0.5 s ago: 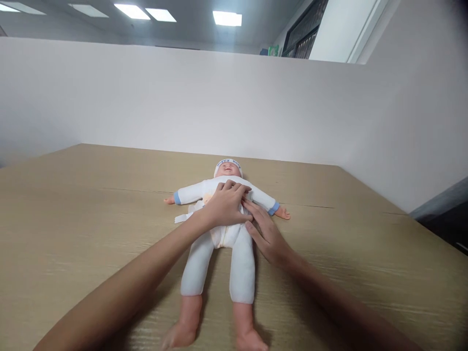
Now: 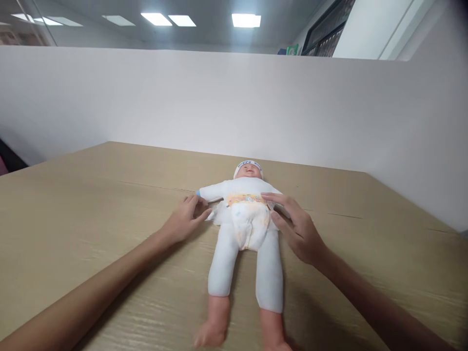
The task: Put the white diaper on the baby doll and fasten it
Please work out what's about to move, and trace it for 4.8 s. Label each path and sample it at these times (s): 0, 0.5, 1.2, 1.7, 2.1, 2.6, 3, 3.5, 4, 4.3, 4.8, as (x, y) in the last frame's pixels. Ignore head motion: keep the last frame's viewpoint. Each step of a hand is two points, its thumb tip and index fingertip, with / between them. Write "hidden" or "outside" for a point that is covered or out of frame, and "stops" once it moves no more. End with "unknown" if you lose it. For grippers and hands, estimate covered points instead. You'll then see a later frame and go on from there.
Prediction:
left hand: (212, 210)/(208, 208) (214, 201)/(200, 211) (232, 189)/(229, 193) (234, 191)/(229, 198) (231, 201)/(232, 193) (244, 254)/(245, 253) (250, 252)/(235, 248) (245, 251)/(234, 254) (248, 251)/(236, 250) (248, 247)/(241, 251) (248, 249)/(234, 251)

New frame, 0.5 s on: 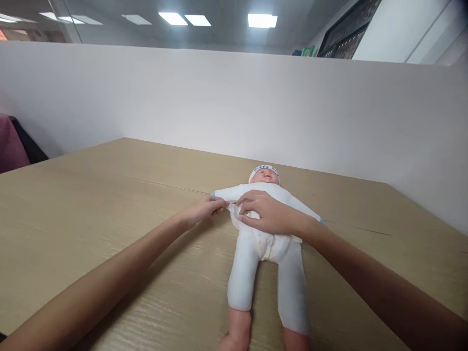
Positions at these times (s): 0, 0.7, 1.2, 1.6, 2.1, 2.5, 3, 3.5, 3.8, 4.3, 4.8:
left hand: (232, 205)/(217, 214) (251, 193)/(246, 197) (254, 196)/(246, 202) (251, 207)/(252, 198) (268, 265)/(267, 263) (271, 262)/(255, 256) (264, 260)/(254, 262) (268, 260)/(256, 258) (269, 257)/(261, 260) (269, 258)/(254, 260) (262, 256)/(248, 242)

